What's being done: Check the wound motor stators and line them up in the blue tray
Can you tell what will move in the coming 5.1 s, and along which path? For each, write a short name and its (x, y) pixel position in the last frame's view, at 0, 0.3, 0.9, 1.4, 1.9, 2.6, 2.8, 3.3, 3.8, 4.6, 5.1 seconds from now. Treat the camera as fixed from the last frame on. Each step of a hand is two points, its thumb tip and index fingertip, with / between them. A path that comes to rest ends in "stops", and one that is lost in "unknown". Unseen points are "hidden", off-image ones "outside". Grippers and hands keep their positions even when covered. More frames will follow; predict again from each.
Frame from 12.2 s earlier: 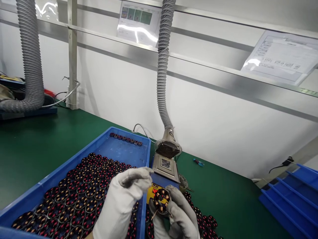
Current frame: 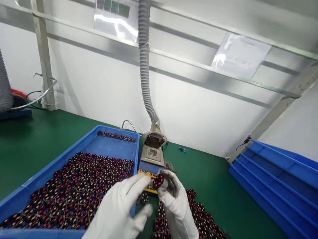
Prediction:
red-wound motor stator: (158, 181) (159, 182) (155, 177) (153, 171) (151, 171) (146, 173) (146, 172) (148, 175) (149, 176) (148, 170) (150, 171)
left hand: (145, 203)/(148, 185) (151, 185)/(163, 170) (153, 181)/(156, 169) (149, 172)/(153, 163) (133, 161)/(142, 160) (141, 164)/(145, 158) (143, 167)/(147, 169) (140, 165)/(142, 167) (139, 172)/(145, 173) (143, 166)/(142, 149) (146, 165)/(145, 154)
right hand: (154, 184)/(159, 173) (161, 191)/(158, 175) (161, 172)/(159, 173) (157, 169)/(150, 161) (156, 171)/(148, 164) (148, 168)/(145, 164) (147, 169)/(143, 163) (151, 169)/(144, 168) (155, 176)/(147, 165) (146, 176)/(152, 167) (149, 177)/(153, 174)

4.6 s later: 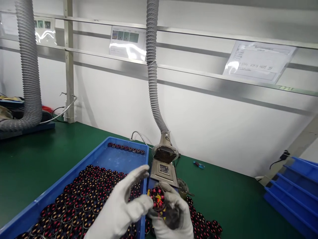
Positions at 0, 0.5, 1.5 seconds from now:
red-wound motor stator: (158, 199) (160, 200) (144, 200)
left hand: (151, 194)/(150, 171) (155, 193)/(153, 176) (149, 180)/(149, 181)
right hand: (155, 206)/(163, 194) (159, 207)/(164, 204) unknown

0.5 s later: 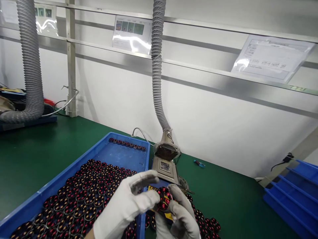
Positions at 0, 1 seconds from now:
red-wound motor stator: (163, 199) (147, 198)
left hand: (159, 191)/(157, 174) (152, 178)/(153, 178)

